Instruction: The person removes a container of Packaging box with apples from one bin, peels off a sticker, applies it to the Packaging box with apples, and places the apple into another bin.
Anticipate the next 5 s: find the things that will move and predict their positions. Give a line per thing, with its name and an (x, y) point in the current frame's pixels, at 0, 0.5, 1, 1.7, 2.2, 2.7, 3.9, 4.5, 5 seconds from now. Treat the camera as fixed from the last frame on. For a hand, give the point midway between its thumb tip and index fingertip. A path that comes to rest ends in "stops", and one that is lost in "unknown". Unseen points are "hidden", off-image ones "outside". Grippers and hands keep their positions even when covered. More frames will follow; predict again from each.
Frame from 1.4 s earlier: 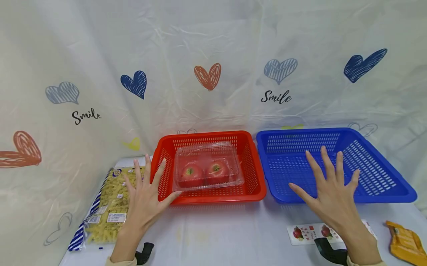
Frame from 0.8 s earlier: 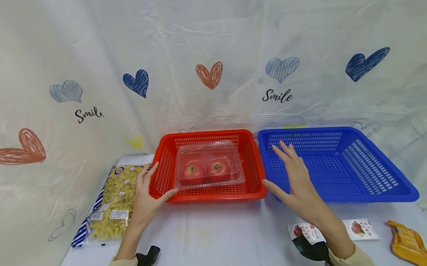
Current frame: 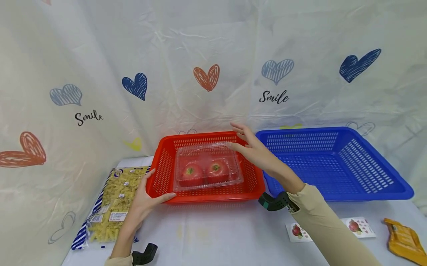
clear plastic box of apples: (207, 167) (207, 167) (207, 167) (207, 167) (202, 167) (202, 164) (202, 163) (196, 163) (194, 162)
right hand: (235, 133) (231, 135) (234, 138) (232, 151) (232, 156) (230, 157) (226, 154) (220, 154) (218, 154)

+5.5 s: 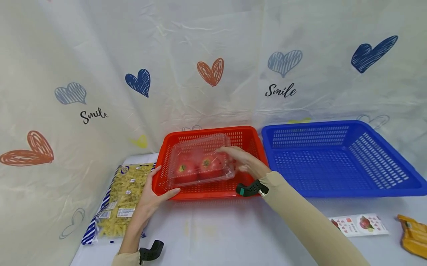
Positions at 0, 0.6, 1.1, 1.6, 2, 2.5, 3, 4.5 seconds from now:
clear plastic box of apples: (200, 160) (207, 152) (205, 164) (210, 218) (216, 244) (230, 242) (233, 239) (234, 238)
right hand: (223, 151) (234, 146) (245, 152) (253, 196) (257, 227) (267, 230) (270, 226) (274, 223)

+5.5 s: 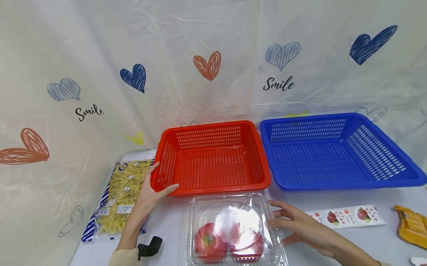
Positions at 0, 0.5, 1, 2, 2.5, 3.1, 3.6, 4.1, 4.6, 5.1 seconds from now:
white sticker backing strip: (339, 217) (339, 217) (339, 217) (339, 217) (339, 217) (335, 219) (339, 222) (335, 223) (330, 224) (283, 182)
fruit label sticker: (315, 217) (315, 217) (315, 217) (315, 217) (315, 217) (309, 219) (310, 216) (309, 213) (307, 209) (273, 164)
left hand: (171, 173) (158, 176) (187, 209) (200, 216) stops
right hand: (277, 213) (275, 215) (276, 216) (298, 207) (311, 207) (331, 216) (334, 217) unknown

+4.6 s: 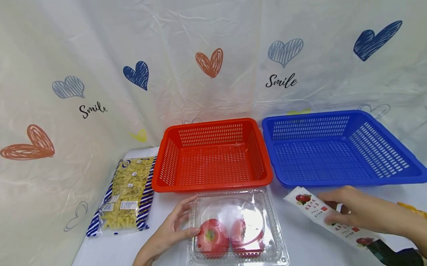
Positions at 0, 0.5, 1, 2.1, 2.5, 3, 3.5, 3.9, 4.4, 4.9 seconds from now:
white sticker backing strip: (332, 220) (286, 178) (263, 152) (231, 161) (231, 166) (229, 162) (227, 166) (227, 171) (224, 172) (222, 172)
fruit label sticker: (309, 204) (279, 157) (264, 129) (229, 138) (227, 140) (228, 138) (223, 140) (216, 148) (221, 152) (222, 152)
left hand: (203, 212) (203, 212) (204, 209) (230, 156) (228, 157) (226, 154) (226, 155) (227, 156) (228, 158) (228, 160)
right hand: (327, 217) (289, 173) (267, 144) (232, 154) (234, 154) (244, 146) (235, 158) (235, 159) (235, 159) (237, 156)

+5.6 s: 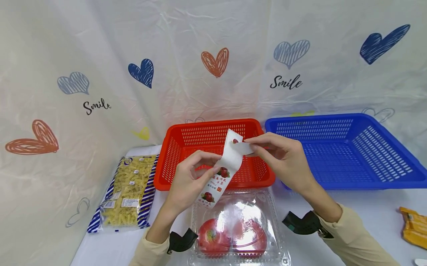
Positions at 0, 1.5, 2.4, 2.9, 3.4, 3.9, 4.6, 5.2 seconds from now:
white sticker backing strip: (222, 171) (164, 229) (165, 229) (160, 231) stops
fruit label sticker: (243, 148) (250, 157) (247, 161) (246, 161) (244, 162) (241, 161) (229, 163) (224, 164)
left hand: (226, 166) (170, 217) (174, 216) (174, 214) (173, 213) (190, 192) (226, 166) (222, 165)
right hand: (257, 148) (270, 153) (264, 156) (263, 157) (262, 158) (259, 156) (243, 169) (228, 187)

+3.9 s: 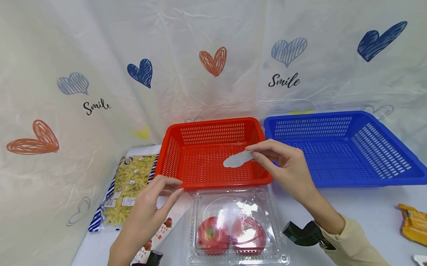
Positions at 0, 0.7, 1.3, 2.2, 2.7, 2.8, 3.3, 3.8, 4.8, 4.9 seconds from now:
fruit label sticker: (239, 159) (227, 161) (222, 162) (226, 169) (226, 182) (225, 185) (227, 211) (231, 218) stops
left hand: (189, 191) (224, 164) (220, 163) (223, 171) (223, 177) (224, 180) (227, 205) (231, 213) stops
right hand: (257, 154) (241, 167) (226, 185) (238, 165) (238, 177) (237, 181) (237, 204) (240, 211) stops

